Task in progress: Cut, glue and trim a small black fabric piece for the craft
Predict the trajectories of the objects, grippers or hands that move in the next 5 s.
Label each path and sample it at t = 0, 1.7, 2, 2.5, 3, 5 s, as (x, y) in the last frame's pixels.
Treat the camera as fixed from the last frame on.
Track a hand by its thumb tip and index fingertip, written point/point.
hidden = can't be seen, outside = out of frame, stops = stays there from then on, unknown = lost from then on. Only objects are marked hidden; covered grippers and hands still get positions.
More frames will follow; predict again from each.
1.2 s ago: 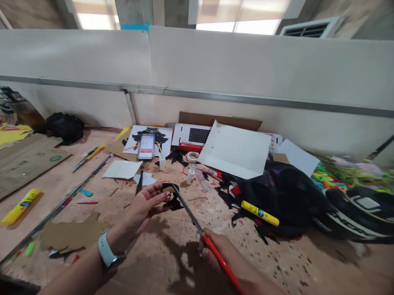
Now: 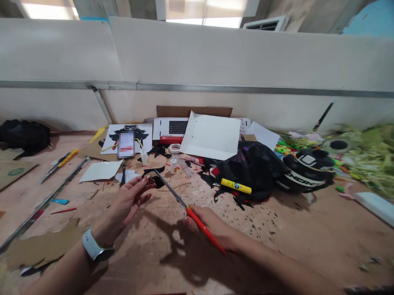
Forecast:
red-handled scissors: (185, 207) hidden (195, 197) (196, 196) (196, 196) hidden
small black fabric and cardboard piece: (152, 178) (164, 159) (167, 161) (168, 162) (168, 162) (163, 158)
left hand: (151, 179)/(147, 178) (162, 158)/(159, 161) (165, 159)/(162, 162) (166, 161)/(165, 163) (167, 162)/(165, 165) (163, 157)/(160, 158)

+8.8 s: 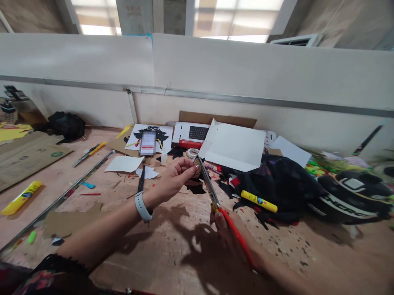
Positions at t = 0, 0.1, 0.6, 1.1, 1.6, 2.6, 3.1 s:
red-handled scissors: (218, 206) (218, 206) (222, 198) (231, 196) (219, 198) (222, 198) (228, 191)
small black fabric and cardboard piece: (197, 165) (197, 165) (198, 171) (210, 200) (209, 214) (211, 206) (213, 195)
left hand: (201, 168)/(196, 169) (201, 167)/(196, 168) (201, 172)/(196, 173) (214, 206)/(210, 207) (209, 222)/(207, 218) (210, 206)/(205, 205) (213, 194)/(211, 196)
right hand: (211, 210)/(212, 226) (212, 210)/(212, 225) (220, 199)/(215, 215) (215, 202)/(219, 199) (208, 211)/(217, 204) (211, 207)/(217, 200) (217, 199)/(222, 194)

